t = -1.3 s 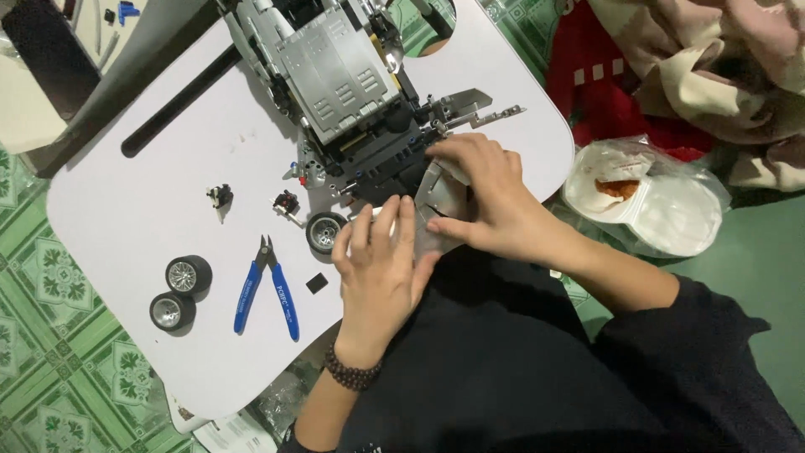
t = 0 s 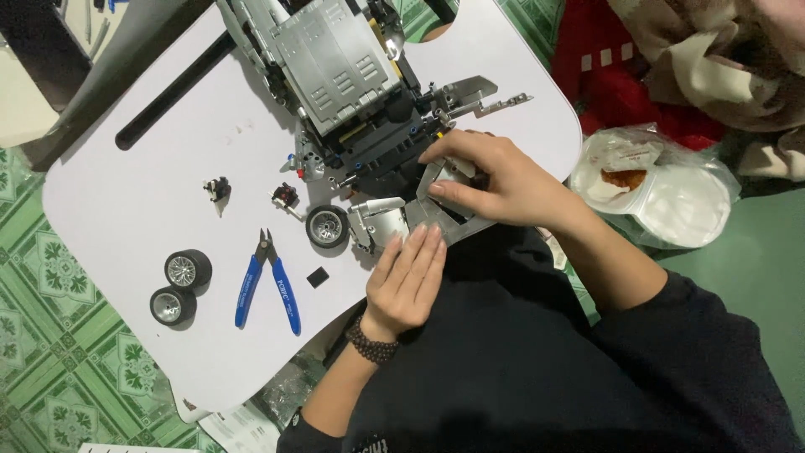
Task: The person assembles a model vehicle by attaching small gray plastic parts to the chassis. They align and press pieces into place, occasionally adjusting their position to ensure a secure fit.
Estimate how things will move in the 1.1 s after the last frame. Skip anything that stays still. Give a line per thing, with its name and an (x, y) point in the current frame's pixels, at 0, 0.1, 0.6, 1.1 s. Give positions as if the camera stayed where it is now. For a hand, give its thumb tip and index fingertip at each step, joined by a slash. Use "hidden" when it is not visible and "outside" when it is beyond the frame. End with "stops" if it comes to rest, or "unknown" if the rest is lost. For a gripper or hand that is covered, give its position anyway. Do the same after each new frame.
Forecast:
right hand: (435, 191)/(423, 164) (429, 197)/(420, 161) (426, 210)/(424, 155) (427, 214)/(424, 157)

